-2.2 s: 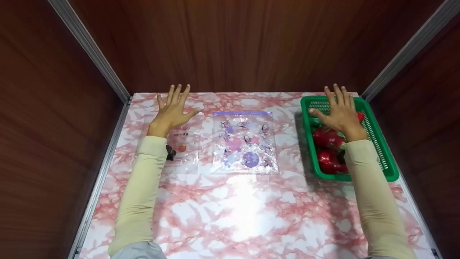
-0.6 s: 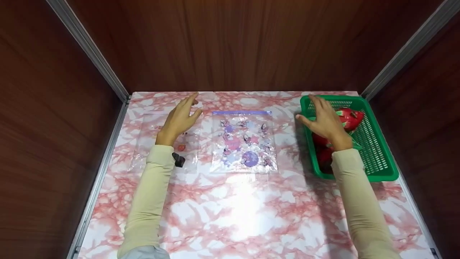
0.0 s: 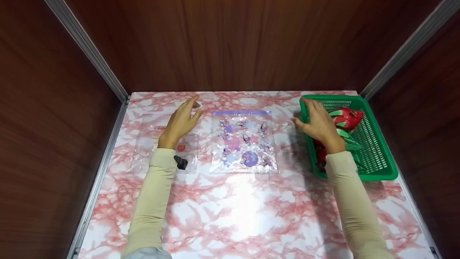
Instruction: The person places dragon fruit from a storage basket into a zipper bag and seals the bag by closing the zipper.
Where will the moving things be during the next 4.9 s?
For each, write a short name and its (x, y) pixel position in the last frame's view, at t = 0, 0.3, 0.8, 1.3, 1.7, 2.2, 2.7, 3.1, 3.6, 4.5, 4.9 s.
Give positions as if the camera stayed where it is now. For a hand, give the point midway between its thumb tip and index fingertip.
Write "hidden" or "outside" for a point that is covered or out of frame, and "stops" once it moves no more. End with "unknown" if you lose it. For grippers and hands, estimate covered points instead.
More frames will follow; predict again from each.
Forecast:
left hand: (205, 100) (207, 102) (211, 104) (212, 106) (214, 109) (220, 116) (221, 118) (219, 121) (219, 126) (217, 136) (216, 135)
right hand: (300, 107) (297, 109) (292, 112) (288, 115) (286, 117) (284, 121) (280, 122) (279, 124) (276, 128) (275, 135) (277, 136)

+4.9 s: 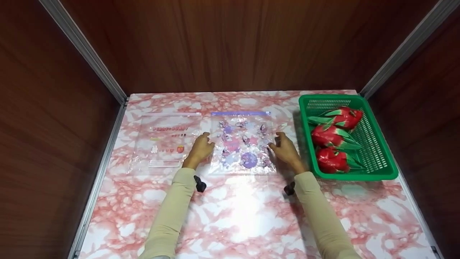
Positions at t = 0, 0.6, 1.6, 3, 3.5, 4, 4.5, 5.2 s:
clear cartoon-print zipper bag with purple seal: (242, 142) (243, 145) (244, 144) (245, 142) (245, 144) (246, 143) (248, 141) (253, 138)
left hand: (215, 136) (215, 137) (216, 141) (216, 135) (217, 134) (217, 131) (218, 128) (230, 123)
right hand: (276, 136) (279, 137) (279, 138) (281, 130) stops

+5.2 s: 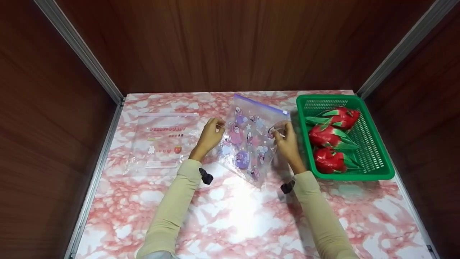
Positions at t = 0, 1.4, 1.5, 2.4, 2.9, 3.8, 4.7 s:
clear cartoon-print zipper bag with purple seal: (251, 139) (251, 134) (250, 134) (245, 135) (243, 134) (240, 135) (239, 136)
left hand: (228, 123) (248, 105) (248, 105) (248, 104) (248, 106) (250, 112) (252, 116)
right hand: (279, 127) (271, 126) (270, 127) (264, 131) (263, 134) (261, 142) (258, 135)

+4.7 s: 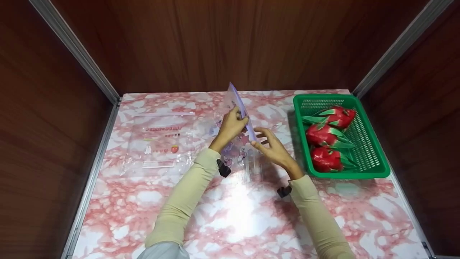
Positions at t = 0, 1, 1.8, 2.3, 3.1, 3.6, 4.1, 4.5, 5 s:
left hand: (249, 115) (255, 120) (252, 125) (243, 121) (227, 119) (227, 120) (232, 118) stops
right hand: (256, 134) (256, 123) (261, 124) (265, 121) (276, 121) (274, 121) (271, 121) (270, 120) (277, 116)

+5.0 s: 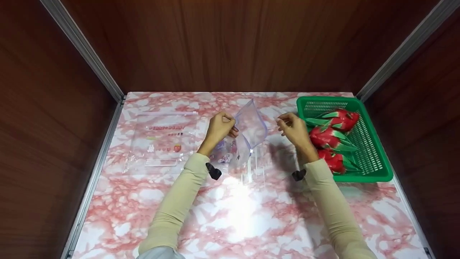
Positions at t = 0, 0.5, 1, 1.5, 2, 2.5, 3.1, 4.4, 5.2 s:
right hand: (281, 117) (291, 115) (300, 114) (307, 112) (316, 114) (321, 118) (326, 120) (330, 132) (332, 134)

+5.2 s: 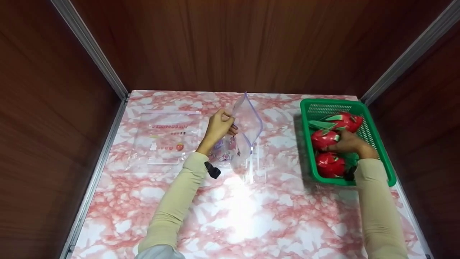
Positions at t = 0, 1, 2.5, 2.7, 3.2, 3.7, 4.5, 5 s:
red dragon fruit with green tips: (326, 140) (327, 141) (329, 129) (328, 128) (328, 124) (326, 121) (318, 117) (309, 114)
right hand: (335, 137) (334, 137) (336, 125) (336, 124) (335, 122) (334, 118) (325, 114) (316, 111)

